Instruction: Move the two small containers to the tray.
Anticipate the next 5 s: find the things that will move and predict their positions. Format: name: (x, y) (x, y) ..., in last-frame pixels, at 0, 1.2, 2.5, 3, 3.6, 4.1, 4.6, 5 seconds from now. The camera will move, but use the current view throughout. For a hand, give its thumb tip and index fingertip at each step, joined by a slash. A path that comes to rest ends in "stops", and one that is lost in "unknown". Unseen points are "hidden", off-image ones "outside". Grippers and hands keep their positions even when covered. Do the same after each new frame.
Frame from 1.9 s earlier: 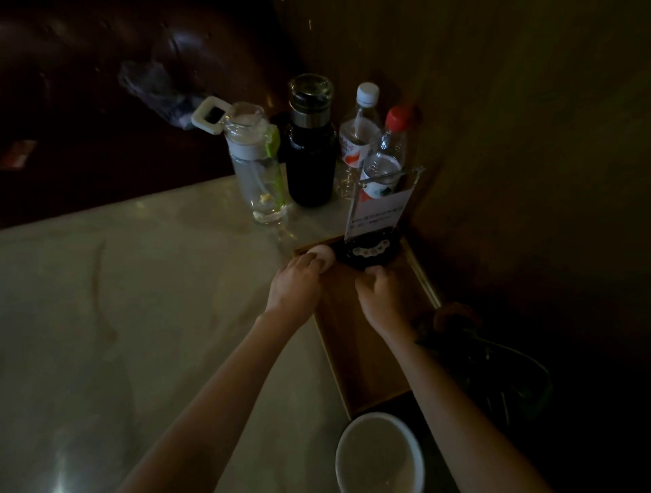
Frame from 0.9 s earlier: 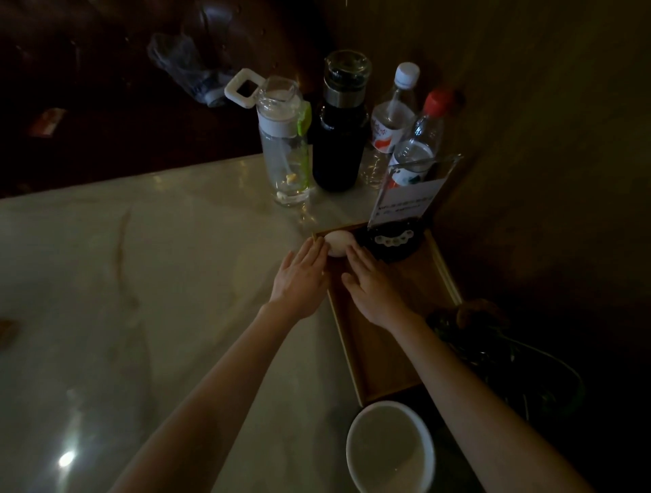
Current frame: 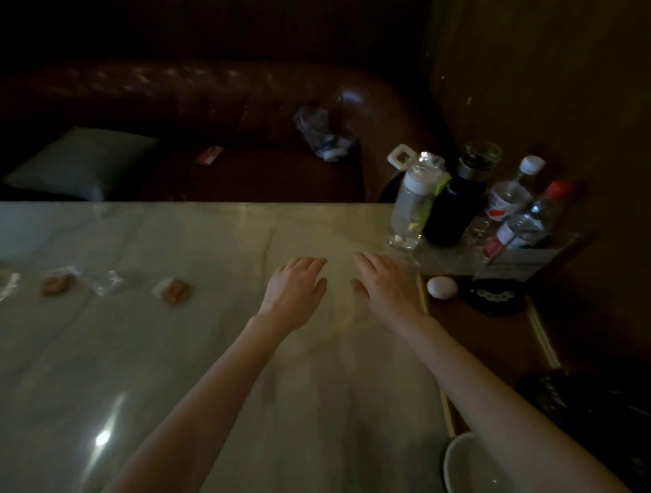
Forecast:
small clear plastic container: (102, 282) (73, 273) (131, 269) (311, 296) (460, 303) (466, 305) (462, 305) (460, 306)
small brown box with clear lid: (173, 291) (158, 286) (211, 272) (382, 290) (489, 321) (489, 327) stops
left hand: (326, 275)/(325, 252) (106, 291)/(90, 281) (162, 290)/(156, 272) (322, 313)/(313, 285) (455, 324)/(437, 299) (451, 327)/(442, 311) (447, 327)/(439, 308) (438, 322)/(433, 302)
right hand: (352, 278)/(353, 250) (155, 294)/(177, 273) (211, 280)/(223, 272) (371, 292)/(395, 277) (475, 324)/(493, 315) (479, 335)/(488, 324) (485, 332)/(501, 323) (484, 335)/(500, 326)

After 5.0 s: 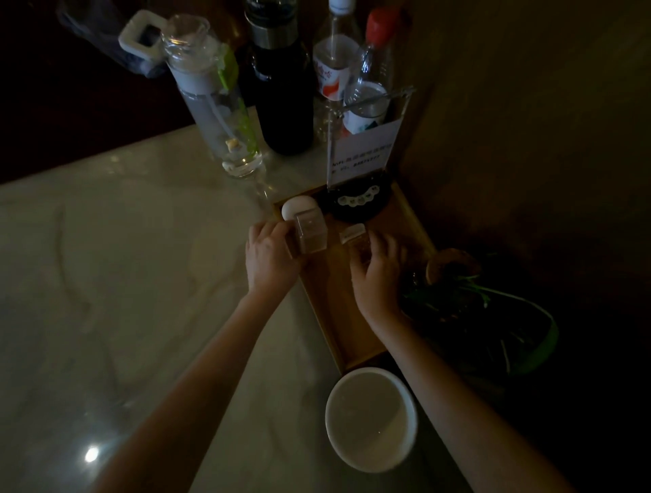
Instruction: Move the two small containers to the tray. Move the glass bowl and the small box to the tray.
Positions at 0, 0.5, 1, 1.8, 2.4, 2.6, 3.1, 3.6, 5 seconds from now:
small brown box with clear lid: (356, 241) (355, 240) (374, 234) (391, 218) stops
left hand: (303, 254)/(291, 233) (308, 249)/(310, 205) (310, 250)/(310, 206) (306, 257)/(309, 207) (231, 262)/(226, 241) (95, 295)/(100, 274) outside outside outside
right hand: (352, 250)/(369, 231) (335, 274)/(352, 239) (344, 256)/(375, 232) (357, 231)/(392, 216) (288, 227)/(295, 222) (166, 264)/(190, 255) outside outside outside

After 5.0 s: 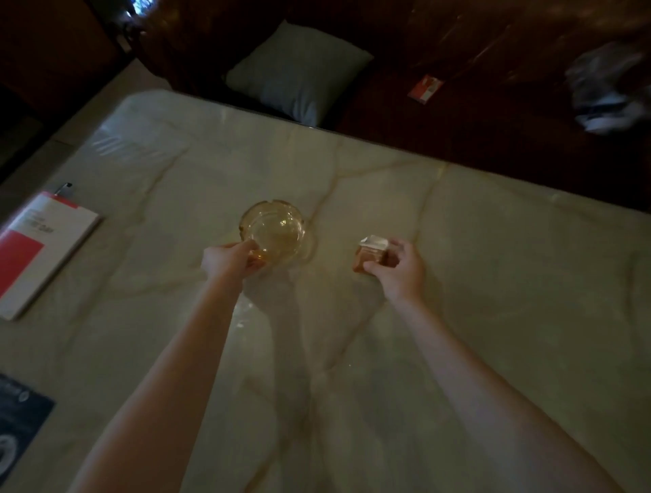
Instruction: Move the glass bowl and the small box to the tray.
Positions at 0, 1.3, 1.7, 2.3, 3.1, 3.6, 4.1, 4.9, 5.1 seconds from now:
small brown box with clear lid: (371, 254) outside outside outside outside outside stops
amber glass bowl: (273, 231) outside outside outside outside outside outside outside outside
left hand: (258, 248)/(253, 251) outside outside outside outside outside outside outside outside
right hand: (363, 267)/(386, 243) outside outside outside outside outside outside outside outside

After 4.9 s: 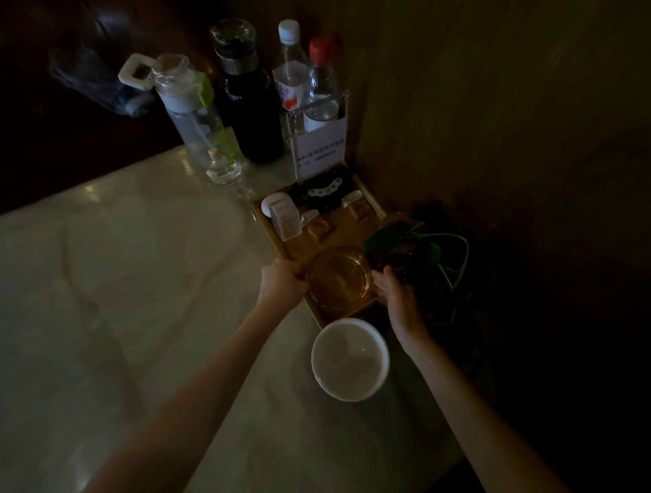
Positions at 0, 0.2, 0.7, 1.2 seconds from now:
left hand: (304, 279)/(300, 283) (306, 280)/(302, 279) (301, 280)/(300, 286) (240, 287)/(240, 280)
right hand: (383, 270)/(369, 268) (380, 270)/(360, 276) (367, 279)/(365, 280) (265, 296)/(281, 306)

